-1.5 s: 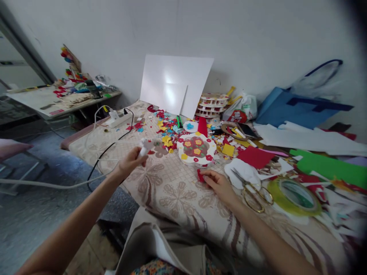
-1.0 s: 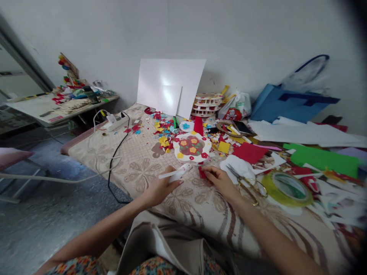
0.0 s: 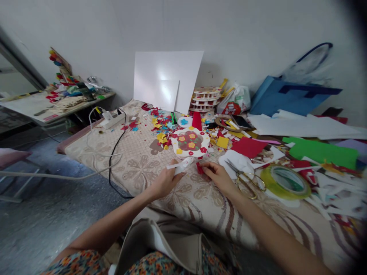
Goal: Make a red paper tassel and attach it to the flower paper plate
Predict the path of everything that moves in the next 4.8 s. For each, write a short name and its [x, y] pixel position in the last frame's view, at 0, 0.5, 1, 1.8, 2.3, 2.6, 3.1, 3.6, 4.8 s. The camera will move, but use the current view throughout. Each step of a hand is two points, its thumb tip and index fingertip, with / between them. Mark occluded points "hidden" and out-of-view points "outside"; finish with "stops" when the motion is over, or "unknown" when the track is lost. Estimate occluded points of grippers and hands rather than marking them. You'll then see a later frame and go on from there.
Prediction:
white hot glue gun: [185, 164] [173, 164] [159, 164] [146, 157] [144, 155] [144, 155] [140, 152] [137, 134] [139, 128]
small red paper tassel: [200, 168] [197, 165] [191, 164] stops
left hand: [183, 173]/[181, 172] [176, 173]/[173, 172] [165, 174]/[161, 172] [153, 167]/[150, 166] [150, 165]/[147, 164] [150, 164]/[146, 164] [148, 161]/[143, 161] [142, 140]/[138, 141] [143, 137]/[138, 130]
right hand: [202, 168]/[199, 167] [199, 166]/[196, 164] [194, 165]/[191, 162] [198, 165]/[194, 162] [197, 167]/[190, 160] [196, 167]/[191, 159] [199, 169]/[192, 160] [199, 167]/[194, 161] [197, 167]/[190, 160]

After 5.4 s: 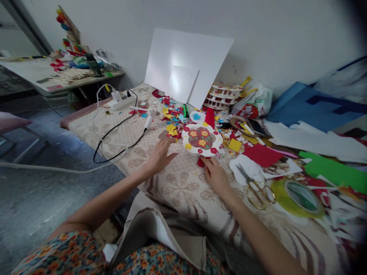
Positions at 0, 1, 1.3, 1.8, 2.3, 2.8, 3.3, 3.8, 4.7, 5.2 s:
left hand: [177, 153]/[177, 143] [198, 168]/[199, 167] [198, 167]/[199, 166] [199, 169]/[199, 168] [191, 171]/[193, 169] [188, 165]/[184, 163] [190, 164]/[195, 166] [193, 167]/[204, 171] [198, 170]/[216, 181] [202, 173]/[216, 180]
right hand: [206, 167]/[200, 158] [208, 168]/[201, 159] [210, 166]/[204, 162] [210, 167]/[204, 162] [211, 167]/[205, 162] [211, 165]/[210, 164] [198, 177]/[198, 166] [223, 169]/[219, 171] [223, 181]/[218, 177] [219, 182]/[212, 181]

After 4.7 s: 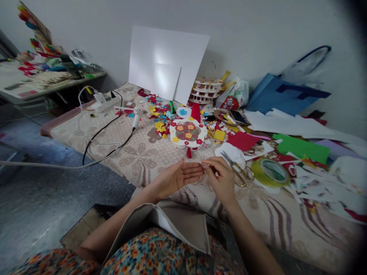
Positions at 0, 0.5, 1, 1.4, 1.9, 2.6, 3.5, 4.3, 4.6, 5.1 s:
left hand: [184, 159]/[201, 166] [188, 160]/[201, 166] [186, 159]/[202, 164] [190, 160]/[204, 160] [195, 167]/[203, 156] [189, 158]/[202, 156] [207, 181]/[202, 182] [209, 179]/[207, 178] [211, 188]/[210, 185] [211, 190]/[211, 190]
right hand: [207, 165]/[202, 162] [204, 167]/[198, 167] [236, 169]/[234, 170] [204, 175]/[204, 173] [199, 175]/[203, 170] [307, 196]/[291, 207] [316, 202]/[307, 210] [207, 183]/[207, 175] [208, 186]/[207, 191] [209, 189]/[206, 187]

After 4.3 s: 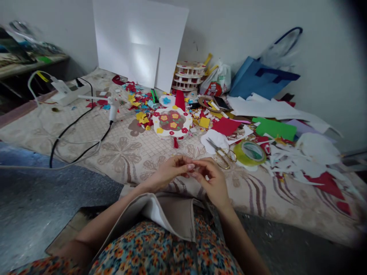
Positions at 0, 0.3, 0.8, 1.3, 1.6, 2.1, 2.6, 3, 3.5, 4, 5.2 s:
left hand: [194, 167]/[193, 166] [196, 176]/[196, 172] [196, 177]/[197, 177] [182, 172]/[180, 177] [163, 156]/[168, 154] [172, 153]/[174, 155] [170, 153]/[174, 154] [159, 163]/[168, 161] [129, 167]/[128, 163] [170, 153]/[174, 153] [178, 160]/[179, 157]
right hand: [193, 171]/[192, 163] [194, 174]/[193, 179] [194, 177]/[191, 175] [246, 166]/[240, 177] [240, 168]/[240, 164] [208, 166]/[205, 166] [183, 146]/[175, 140] [182, 146]/[174, 140] [182, 147]/[175, 140] [187, 146]/[181, 147] [248, 166]/[244, 178]

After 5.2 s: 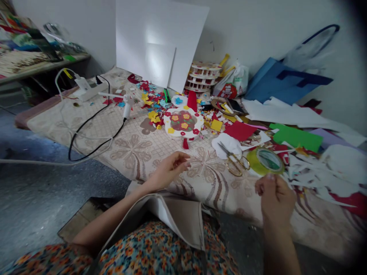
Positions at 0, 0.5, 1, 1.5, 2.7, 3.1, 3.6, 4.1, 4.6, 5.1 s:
roll of yellowish clear tape: [265, 161] [265, 161] [265, 161] [265, 161] [265, 161] [265, 161] [270, 163] [265, 166] [258, 173] [246, 177]
left hand: [189, 162]/[190, 159] [201, 173]/[202, 178] [219, 182]/[222, 186] [223, 185]/[226, 188] [225, 183]/[228, 182] [225, 179]/[229, 184] [226, 183]/[226, 187] [241, 185]/[239, 170] [236, 174]/[231, 175] [224, 180]/[225, 178]
right hand: [266, 176]/[259, 188] [257, 174]/[248, 178] [281, 166]/[282, 166] [263, 145]/[261, 147] [336, 190]/[337, 185] [336, 181]/[331, 184] [280, 163]/[283, 172] unknown

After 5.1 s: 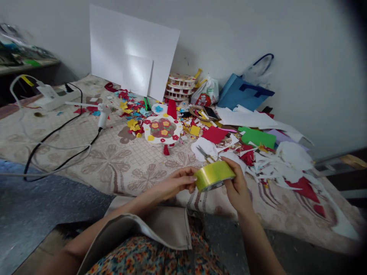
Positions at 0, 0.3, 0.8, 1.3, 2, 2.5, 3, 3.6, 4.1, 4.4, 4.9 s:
roll of yellowish clear tape: [214, 176] [209, 176] [207, 177] [206, 177] [204, 180] [201, 180] [199, 181] [199, 187] stops
left hand: [198, 181]/[201, 180] [197, 180]/[202, 176] [197, 179]/[201, 178] [195, 185]/[196, 185] [199, 187]/[200, 183] [198, 191]/[198, 183] [198, 191]/[197, 184] [196, 181]/[194, 186] [194, 194]/[196, 184] [195, 196]/[198, 187] [196, 190]/[196, 185]
right hand: [223, 175]/[222, 160] [220, 177]/[219, 159] [217, 177]/[221, 156] [214, 180]/[218, 163] [216, 179]/[217, 163] [216, 179]/[215, 163] [215, 182]/[214, 164] [213, 183]/[213, 170] stops

